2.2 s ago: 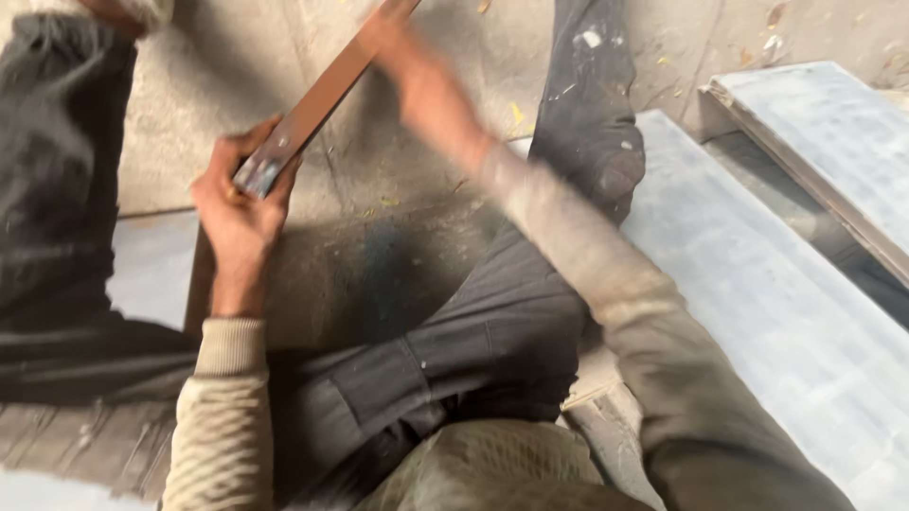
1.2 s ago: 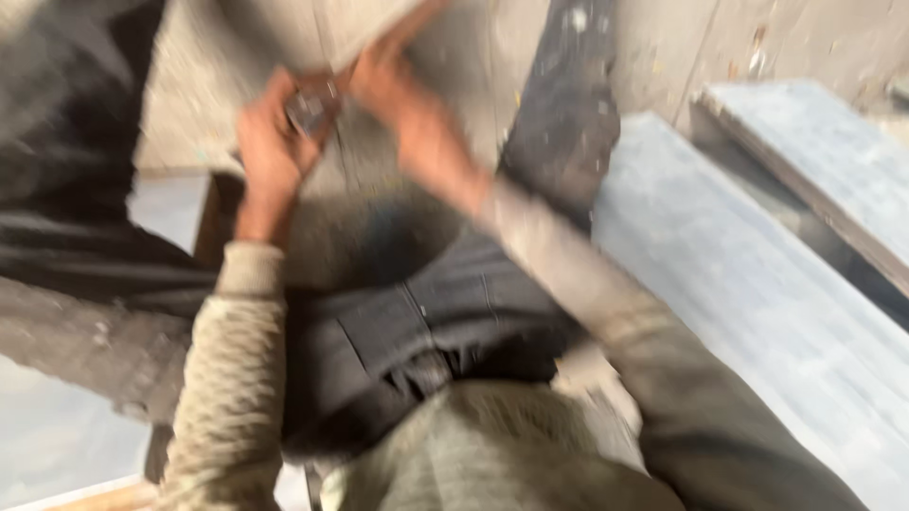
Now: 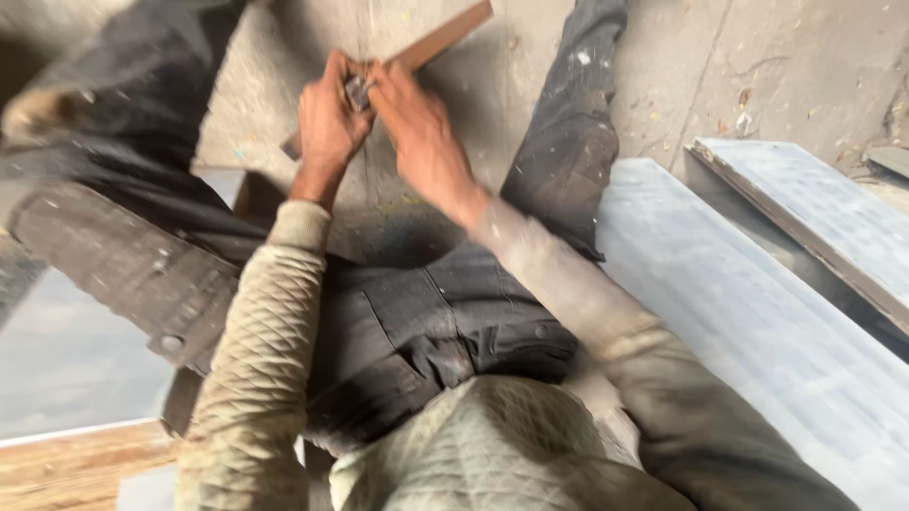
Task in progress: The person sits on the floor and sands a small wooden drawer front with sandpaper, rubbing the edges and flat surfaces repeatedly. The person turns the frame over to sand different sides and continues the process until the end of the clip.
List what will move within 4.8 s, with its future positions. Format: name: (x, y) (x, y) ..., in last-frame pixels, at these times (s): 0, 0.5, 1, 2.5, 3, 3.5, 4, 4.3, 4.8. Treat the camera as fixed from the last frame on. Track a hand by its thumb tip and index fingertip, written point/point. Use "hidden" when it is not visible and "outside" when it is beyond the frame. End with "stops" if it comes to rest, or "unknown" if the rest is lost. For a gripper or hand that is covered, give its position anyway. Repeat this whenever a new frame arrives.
brown rectangular drawer front: (389, 74) (392, 82) (394, 66) (426, 35) outside (509, 16) (468, 79) (443, 68) (462, 47)
small piece of sandpaper: (372, 74) (362, 107) (359, 98) hidden outside hidden hidden hidden hidden
left hand: (381, 84)/(358, 77) (393, 97)/(379, 80) (389, 90)/(372, 70) (384, 65)/(369, 50) (334, 27)/(309, 1) (420, 56)/outside (454, 83)/(421, 60) (454, 76)/(433, 50) (446, 78)/(440, 38)
right hand: (414, 118)/(384, 84) (392, 140)/(381, 90) (399, 142)/(381, 99) (462, 52)/(464, 6) outside (549, 22)/outside (553, 45)/(548, 7) (508, 90)/(506, 28) (492, 95)/(470, 37)

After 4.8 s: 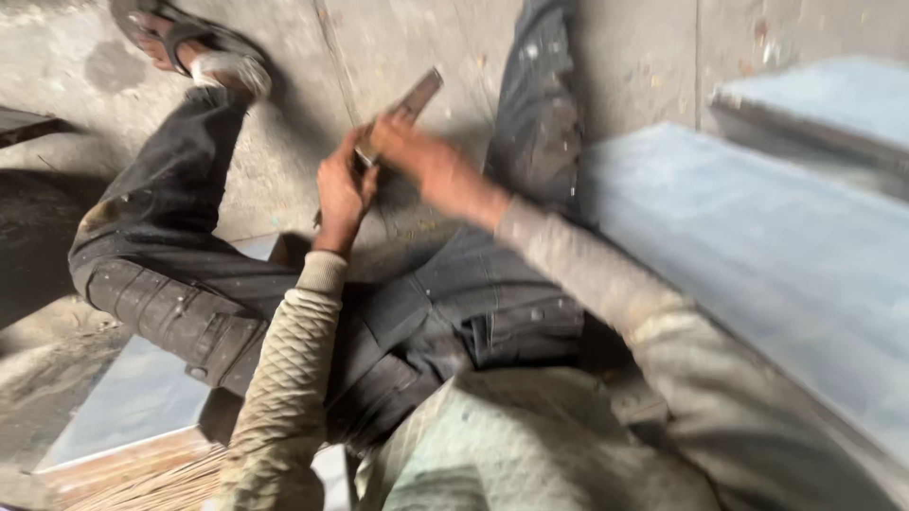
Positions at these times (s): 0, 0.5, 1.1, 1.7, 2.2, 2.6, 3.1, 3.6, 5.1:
brown rectangular drawer front: (391, 131) (384, 116) (381, 157) (378, 139) (382, 137) (381, 136) (367, 133) (367, 143) (351, 163)
small piece of sandpaper: hidden hidden hidden hidden (397, 110) (392, 96) (406, 87) (420, 77) (420, 100)
left hand: (385, 160)/(370, 131) (366, 159)/(356, 125) (370, 163)/(362, 129) (370, 161)/(360, 131) (373, 158)/(366, 133) (363, 157)/(358, 134) (354, 148)/(343, 123) (351, 147)/(340, 124) (348, 158)/(318, 134)
right hand: (430, 159)/(388, 123) (414, 165)/(374, 126) (425, 167)/(387, 131) (429, 163)/(387, 133) (445, 139)/(407, 107) (436, 122)/(404, 89) (436, 131)/(410, 84) (443, 119)/(425, 71) (430, 132)/(419, 97)

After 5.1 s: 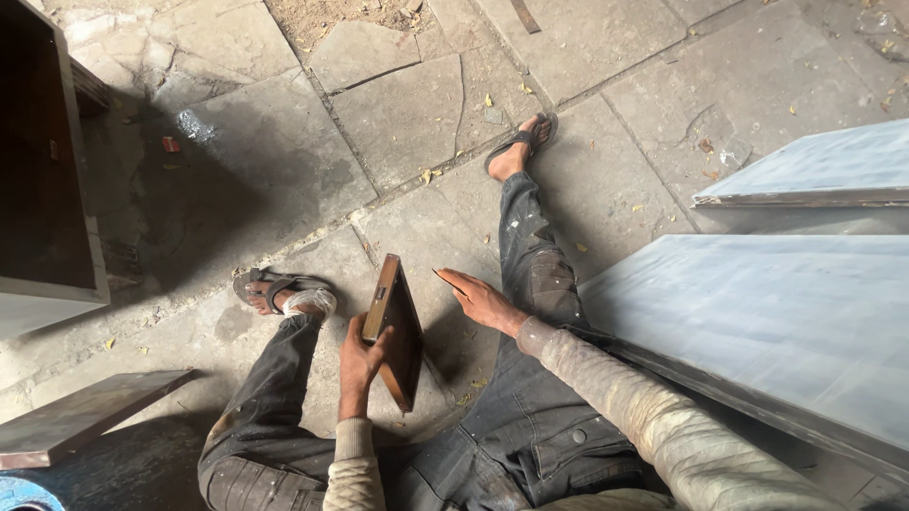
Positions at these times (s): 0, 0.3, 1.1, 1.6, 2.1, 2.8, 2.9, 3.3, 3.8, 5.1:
brown rectangular drawer front: (398, 334) (401, 342) (424, 313) (422, 312) (421, 313) (422, 313) (422, 313) (424, 312) (417, 308) (419, 293)
small piece of sandpaper: (440, 273) (439, 277) (443, 290) (441, 291) (440, 291) (441, 293) (441, 293) (444, 293) hidden hidden
left hand: (393, 331)/(370, 317) (403, 339)/(373, 329) (420, 344)/(386, 303) (419, 336)/(386, 307) (417, 329)/(387, 307) (417, 329)/(386, 310) (417, 328)/(386, 308) (417, 328)/(387, 309) (410, 313)/(384, 297) (422, 338)/(387, 330)
right hand: (454, 293)/(439, 270) (454, 296)/(439, 275) (453, 301)/(439, 281) (453, 302)/(438, 281) (454, 306)/(439, 284) (456, 309)/(440, 288) (455, 309)/(440, 287) (457, 309)/(442, 286) (458, 304)/(440, 278) (407, 321)/(384, 305)

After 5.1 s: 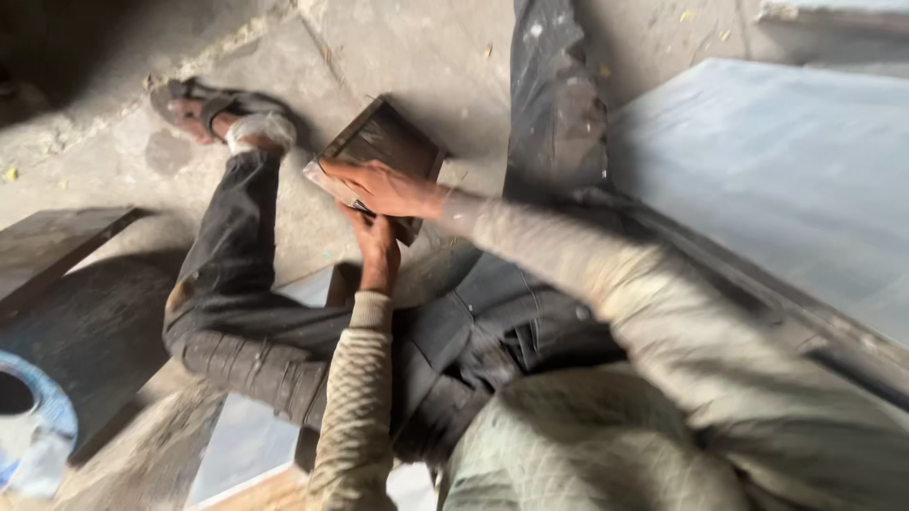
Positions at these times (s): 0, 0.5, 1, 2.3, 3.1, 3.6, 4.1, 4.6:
brown rectangular drawer front: (381, 159) (340, 165) (347, 164) (367, 216) (373, 218) (367, 223) (389, 246) (392, 238)
small piece of sandpaper: hidden (384, 159) (387, 200) (423, 273) hidden hidden hidden (346, 343)
left hand: (388, 213)/(346, 203) (318, 234)/(273, 203) (296, 271)/(252, 229) (257, 240)/(218, 180) (223, 242)/(245, 197) (226, 252)/(249, 195) (229, 249)/(249, 188) (276, 232)/(267, 193)
right hand: (370, 200)/(339, 180) (418, 186)/(390, 155) (393, 237)/(365, 191) (447, 265)/(396, 259) (298, 320)/(251, 273) (273, 327)/(240, 273) (285, 317)/(252, 267) (337, 374)/(298, 336)

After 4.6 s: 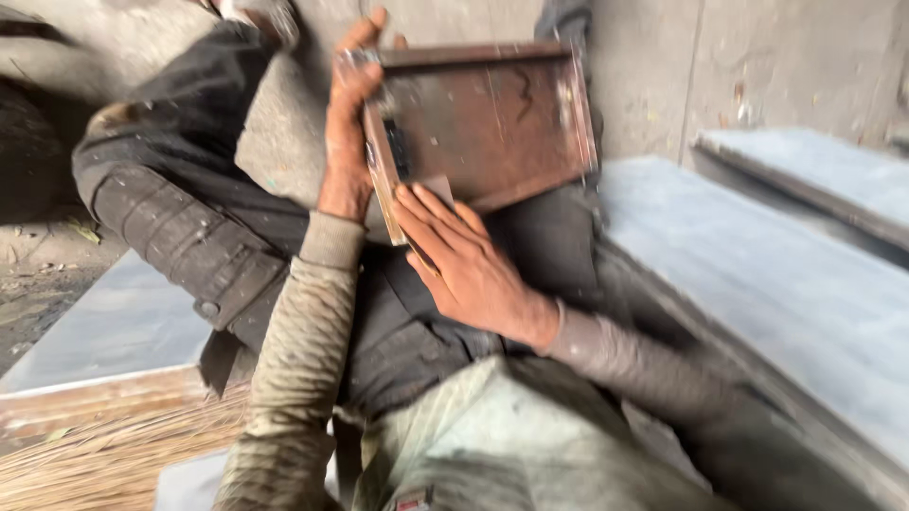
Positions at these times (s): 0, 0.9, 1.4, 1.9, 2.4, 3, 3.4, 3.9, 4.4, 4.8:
brown rectangular drawer front: (476, 131) (475, 104) (473, 94) (470, 105) (462, 113) (482, 122) (490, 104) (482, 114) (463, 122) (477, 124)
small piece of sandpaper: (430, 196) (422, 157) hidden hidden hidden hidden hidden hidden hidden hidden
left hand: (368, 57)/(372, 12) (359, 59)/(371, 39) (377, 70)/(320, 10) (382, 78)/(326, 14) (384, 95)/(329, 21) (405, 88)/(391, 11) (415, 101)/(404, 18) (416, 83)/outside (413, 91)/(397, 15) (406, 94)/(388, 23)
right hand: (399, 226)/(380, 165) (417, 250)/(404, 199) (488, 218)/(476, 167) (521, 201)/(522, 162) (573, 192)/(571, 176) (537, 205)/(527, 178) (484, 87)/(472, 38) (526, 55)/(520, 0) (549, 49)/(549, 2) (572, 42)/(566, 7)

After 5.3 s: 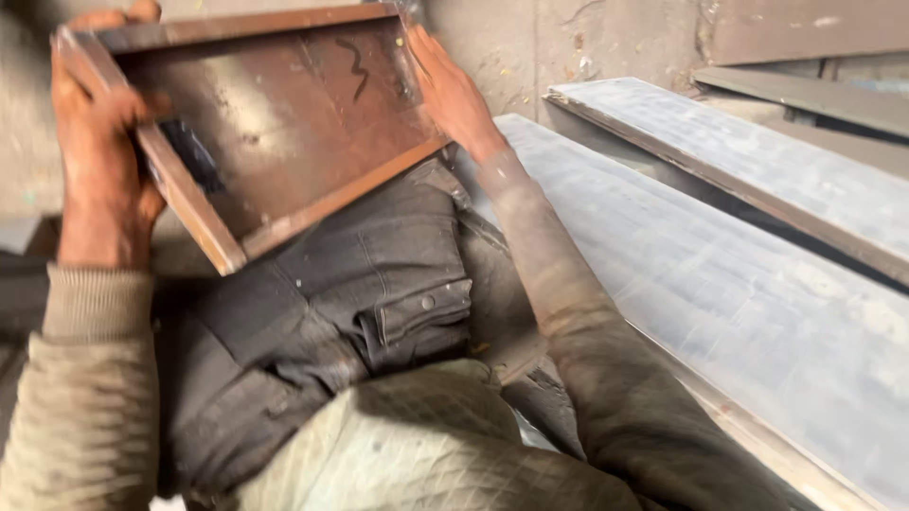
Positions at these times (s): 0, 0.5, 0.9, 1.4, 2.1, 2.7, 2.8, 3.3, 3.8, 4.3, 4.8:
brown rectangular drawer front: (277, 121) (243, 114) (233, 106) (260, 133) (246, 133) (253, 155) (263, 154) (282, 163) (288, 163) (295, 136) (281, 139)
small piece of sandpaper: hidden hidden hidden hidden hidden (435, 123) (389, 123) hidden hidden hidden hidden
left hand: (147, 122)/(117, 49) (101, 81)/(67, 48) (103, 83)/(81, 45) (119, 90)/(88, 39) (97, 109)/(42, 53) (117, 132)/(52, 69) (130, 128)/(70, 69) (157, 155)/(123, 87) (179, 149)/(141, 79) (162, 131)/(130, 63) (157, 138)/(125, 63)
right hand: (425, 85)/(419, 50) (435, 151)/(426, 103) (408, 99)/(398, 42) (416, 96)/(404, 53) (424, 156)/(414, 116) (433, 161)/(428, 123) (394, 153)/(388, 111) (265, 148)/(241, 118) (265, 118)/(249, 89) (320, 124)/(315, 102) (376, 98)/(366, 50)

